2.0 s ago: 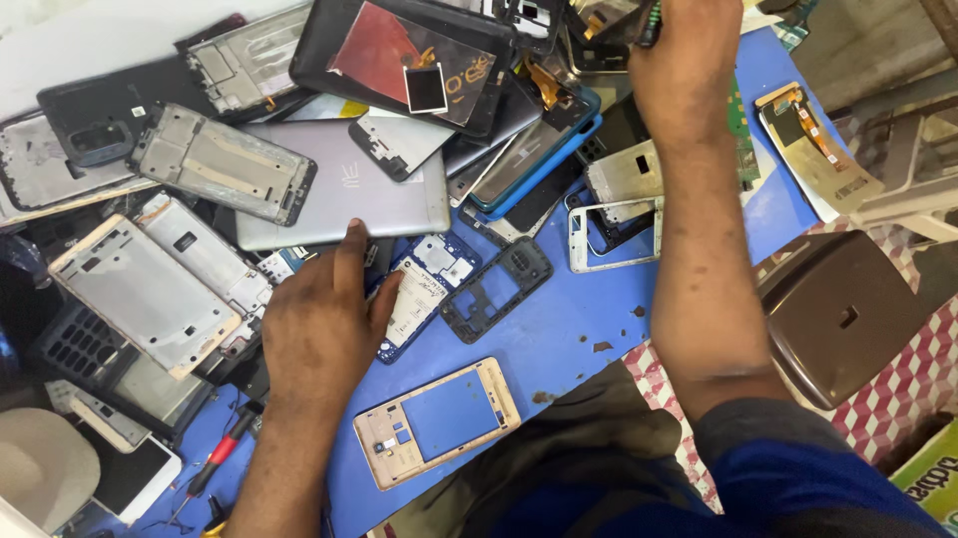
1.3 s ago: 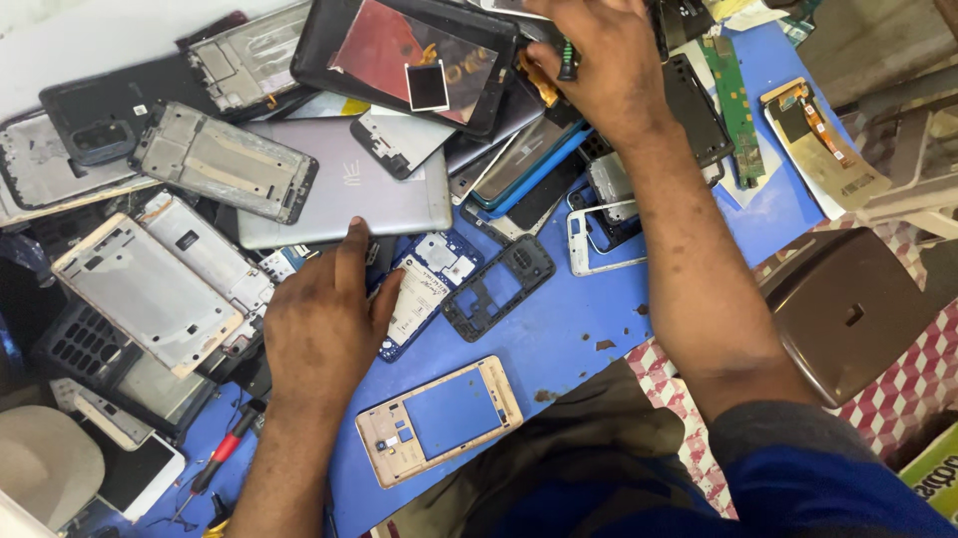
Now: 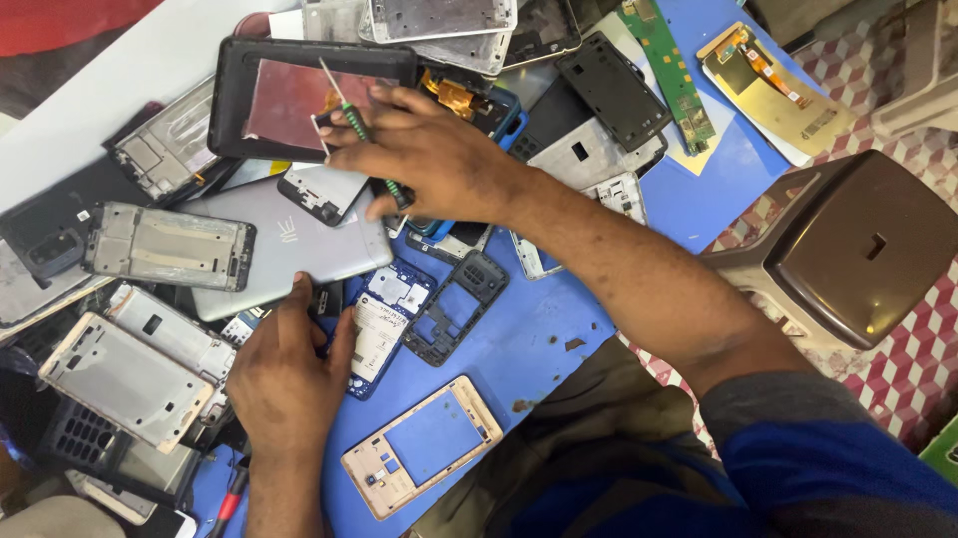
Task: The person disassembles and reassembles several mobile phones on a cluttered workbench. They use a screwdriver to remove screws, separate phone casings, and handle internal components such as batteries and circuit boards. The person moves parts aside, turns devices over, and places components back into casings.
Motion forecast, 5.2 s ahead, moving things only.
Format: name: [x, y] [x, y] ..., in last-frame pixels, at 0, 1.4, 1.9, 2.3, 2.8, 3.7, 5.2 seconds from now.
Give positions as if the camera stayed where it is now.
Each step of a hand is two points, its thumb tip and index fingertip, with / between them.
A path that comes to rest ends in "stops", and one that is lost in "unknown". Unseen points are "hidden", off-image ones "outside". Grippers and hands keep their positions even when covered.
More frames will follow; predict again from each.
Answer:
green and black screwdriver: [361, 130] [420, 113] [351, 144] [367, 123] [463, 39] [533, 16] [495, 461]
black and silver phone display assembly: hidden [301, 121] [301, 121] [289, 129] [366, 81] [447, 74] [389, 326]
black tablet with reddish panel: [311, 102] [367, 86] [386, 78] hidden hidden hidden hidden
small white-edged LCD screen: [332, 133] [463, 27] [463, 27] [463, 27] hidden hidden hidden
left hand: [349, 313]/[301, 278] [336, 329]/[278, 294] [344, 330]/[281, 292] [339, 328]/[276, 291] [337, 326]/[275, 291] [337, 328]/[278, 291] [313, 331]/[331, 319]
right hand: [371, 220]/[333, 163] [408, 95]/[364, 94] [364, 197]/[336, 180] [338, 146]/[327, 152] [402, 21]/[431, 31] outside [465, 527]/[454, 490]

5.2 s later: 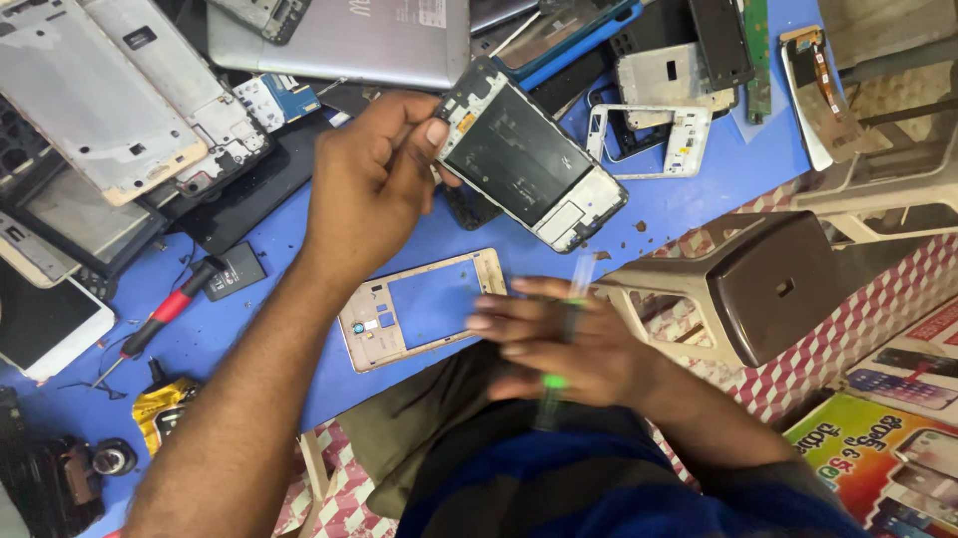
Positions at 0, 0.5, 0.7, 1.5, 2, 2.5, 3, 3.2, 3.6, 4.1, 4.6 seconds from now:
green and black screwdriver: [566, 336] [586, 311] [657, 296] [674, 135] [677, 151] [761, 198] [697, 202] [652, 195] [717, 198] [658, 257] [654, 245]
black and silver phone display assembly: [527, 155] [508, 133] [494, 108] [504, 78] [556, 162] [648, 207] [599, 224] [561, 222] [534, 218] [544, 218] [541, 224]
gold phone frame with cutout: [424, 308] [471, 284] [533, 237] [536, 109] stops
dark gray plastic phone midframe: [470, 206] [470, 206] [470, 206] [470, 206] [503, 187] [534, 169] [510, 104] [422, 82] [387, 104] stops
blue phone chassis with white label: [444, 165] [444, 165] [444, 165] [444, 165] [431, 161] [419, 157] [445, 143] [422, 160] [408, 176] stops
left hand: [446, 118]/[455, 120] [417, 105]/[428, 103] [394, 88]/[404, 88] [389, 84]/[398, 85] [484, 161]/[469, 143] [509, 257]/[491, 186] [449, 176]/[451, 105] [394, 153]/[380, 76] [474, 218]/[460, 180] [507, 304]/[519, 193] [507, 306]/[516, 212]
right hand: [500, 392]/[518, 350] [537, 330]/[536, 323] [587, 276]/[600, 293] [622, 140]/[638, 93] [620, 160]/[629, 113] [713, 188]/[727, 168] [651, 198]/[663, 162] [606, 190]/[628, 155] [710, 218]/[681, 176] [628, 258]/[626, 242] [606, 218]/[623, 228]

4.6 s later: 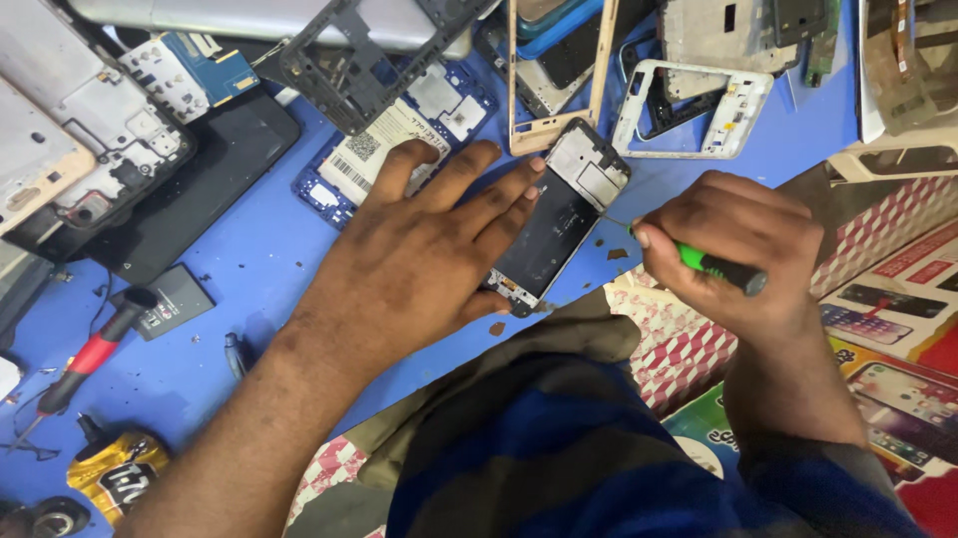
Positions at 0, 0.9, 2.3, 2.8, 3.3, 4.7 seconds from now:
green and black screwdriver: [689, 256] [692, 257] [675, 256] [697, 265] [684, 272] [647, 251]
left hand: [506, 314]/[523, 200] [489, 297]/[509, 204] [492, 319]/[519, 207] [497, 310]/[522, 201] [503, 316]/[529, 202] [505, 316]/[535, 209]
right hand: [633, 216]/[652, 231] [642, 228]/[637, 223] [629, 251]/[620, 224] [642, 257]/[651, 239] [637, 252]/[626, 232] [593, 231]/[588, 212]

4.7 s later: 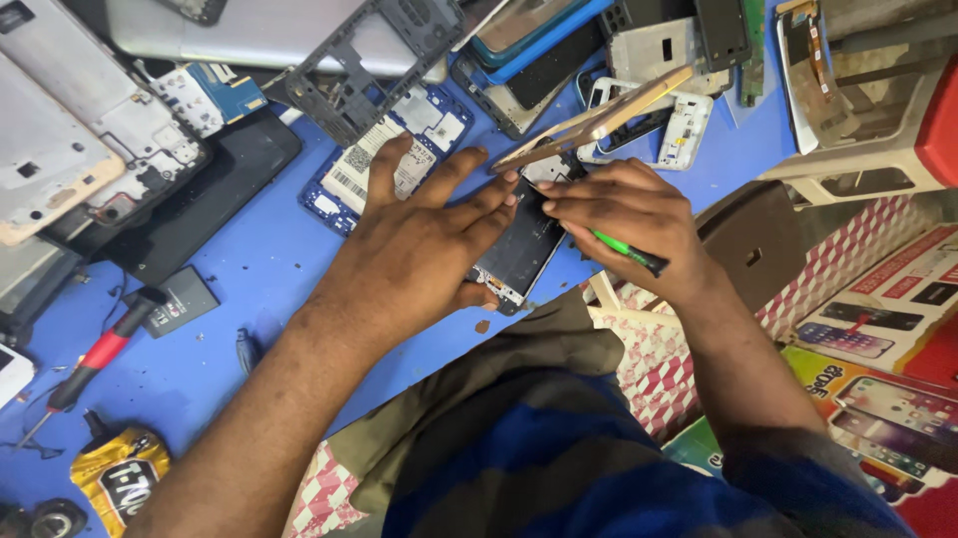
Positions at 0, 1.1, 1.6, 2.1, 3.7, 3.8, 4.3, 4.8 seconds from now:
green and black screwdriver: [606, 239] [611, 249] [604, 265] [678, 250] hidden hidden [702, 226] [638, 242]
left hand: [486, 305]/[507, 208] [482, 307]/[500, 208] [485, 309]/[503, 206] [487, 306]/[506, 206] [492, 311]/[512, 232] [491, 311]/[511, 230] [492, 315]/[506, 208] [473, 329]/[477, 243]
right hand: [560, 226]/[553, 207] [569, 241]/[559, 223] [566, 256]/[551, 228] [627, 245]/[633, 225] unknown

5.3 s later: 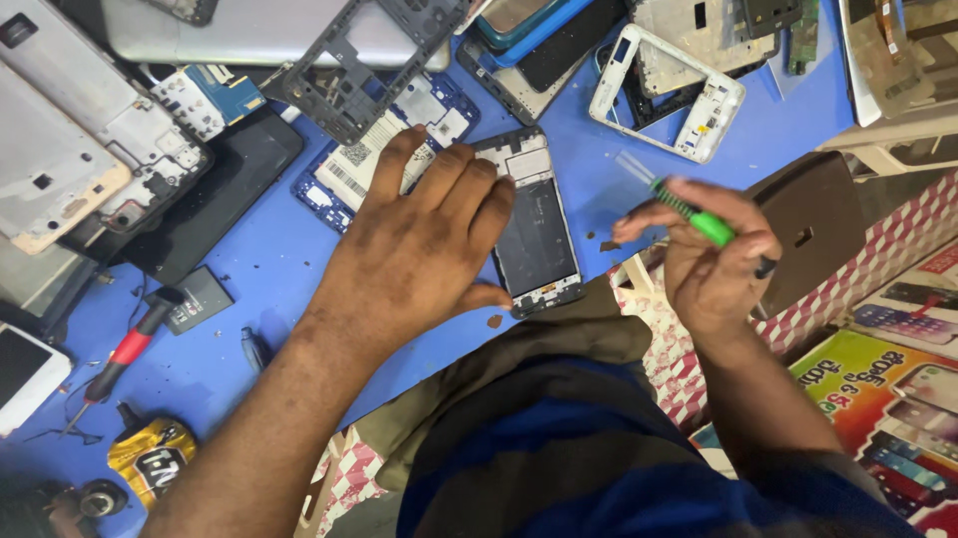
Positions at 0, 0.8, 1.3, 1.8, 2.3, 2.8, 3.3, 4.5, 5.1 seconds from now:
green and black screwdriver: [700, 220] [683, 294] [645, 279] [693, 314] [685, 333] [649, 297] [640, 296] [586, 310] [598, 310]
black and silver phone display assembly: [525, 224] [535, 217] [551, 236] [525, 232] [519, 238] [534, 227] [528, 223] [515, 205] [523, 210]
left hand: [499, 310]/[501, 185] [516, 290]/[506, 174] [525, 284]/[521, 187] [506, 280]/[491, 192] [505, 282]/[504, 185] [510, 276]/[513, 174] [507, 273]/[505, 178] [496, 264]/[490, 185] [489, 254]/[496, 181]
right hand: [756, 245]/[676, 189] [639, 263]/[643, 269] [605, 255]/[625, 271] [658, 299]/[655, 299] [644, 314]/[629, 291] [600, 279]/[593, 247] [589, 257]/[585, 237] [526, 290]/[512, 270] [534, 278]/[523, 249]

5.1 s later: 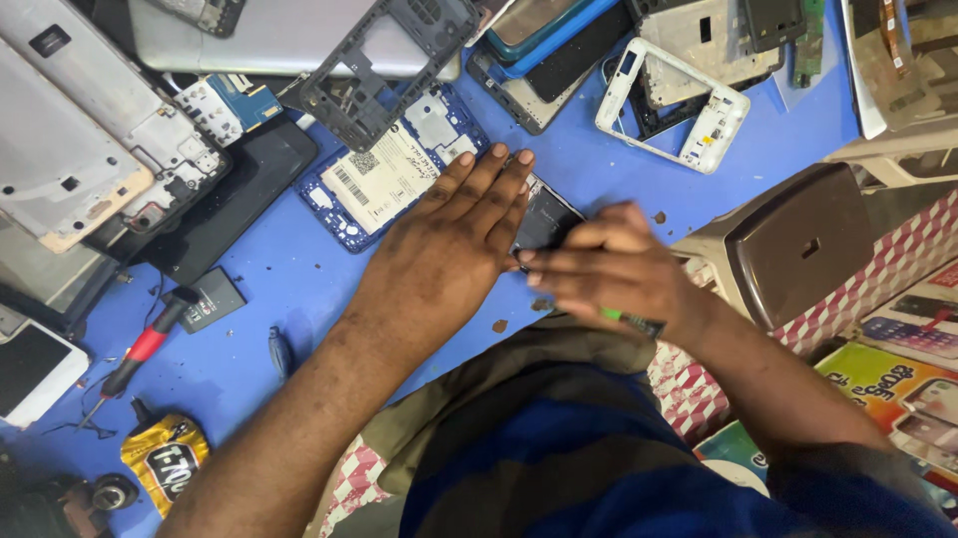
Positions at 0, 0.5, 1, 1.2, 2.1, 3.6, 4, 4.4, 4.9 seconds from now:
green and black screwdriver: [614, 315] [704, 248] [750, 278] [745, 276] [729, 250] [617, 317] [612, 298] [606, 285] [611, 260]
black and silver phone display assembly: [542, 218] [548, 233] [559, 234] [560, 233] [556, 221] [555, 214] [551, 214] stops
left hand: [509, 260]/[517, 190] [510, 269]/[515, 187] [514, 271]/[514, 170] [511, 268]/[517, 175] [514, 279]/[505, 173] [520, 280]/[499, 184] [518, 281]/[500, 188] stops
right hand: [552, 283]/[542, 255] [661, 260]/[650, 203] [861, 292]/[732, 240] [826, 284]/[732, 235] [683, 250]/[710, 240] [586, 288]/[597, 283] [576, 281]/[584, 274] [565, 279]/[574, 269] [569, 271]/[576, 259]

